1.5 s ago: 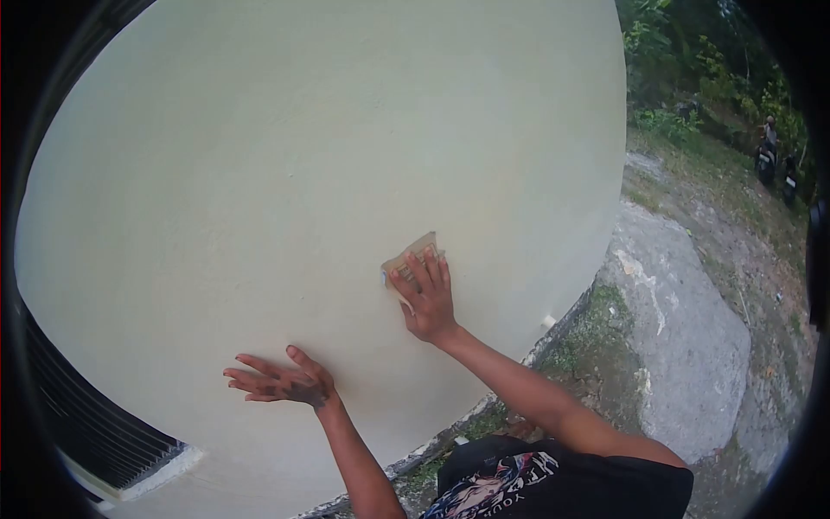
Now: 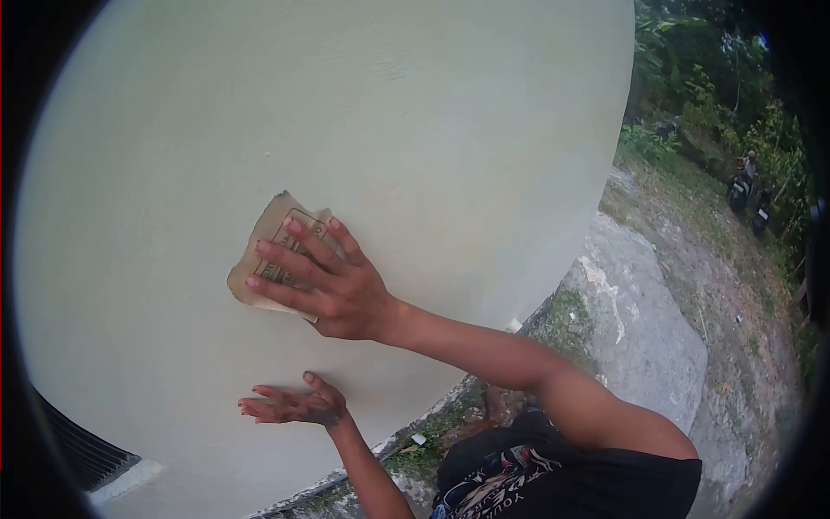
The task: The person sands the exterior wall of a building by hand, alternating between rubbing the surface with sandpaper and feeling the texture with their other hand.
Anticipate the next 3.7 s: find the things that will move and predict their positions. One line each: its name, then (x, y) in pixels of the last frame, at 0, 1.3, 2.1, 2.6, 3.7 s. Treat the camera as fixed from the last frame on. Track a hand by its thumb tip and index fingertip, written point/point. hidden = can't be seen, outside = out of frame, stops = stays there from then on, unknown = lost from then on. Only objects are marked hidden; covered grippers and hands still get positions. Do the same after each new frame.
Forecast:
piece of sandpaper: (283, 253) (476, 171) (606, 155) (607, 159) (624, 101)
left hand: (304, 375)/(253, 388) (470, 288)/(444, 283) unknown
right hand: (292, 291)/(249, 287) (462, 209)/(453, 166) (604, 154)/(608, 148) (606, 154)/(609, 156) (621, 103)/(623, 92)

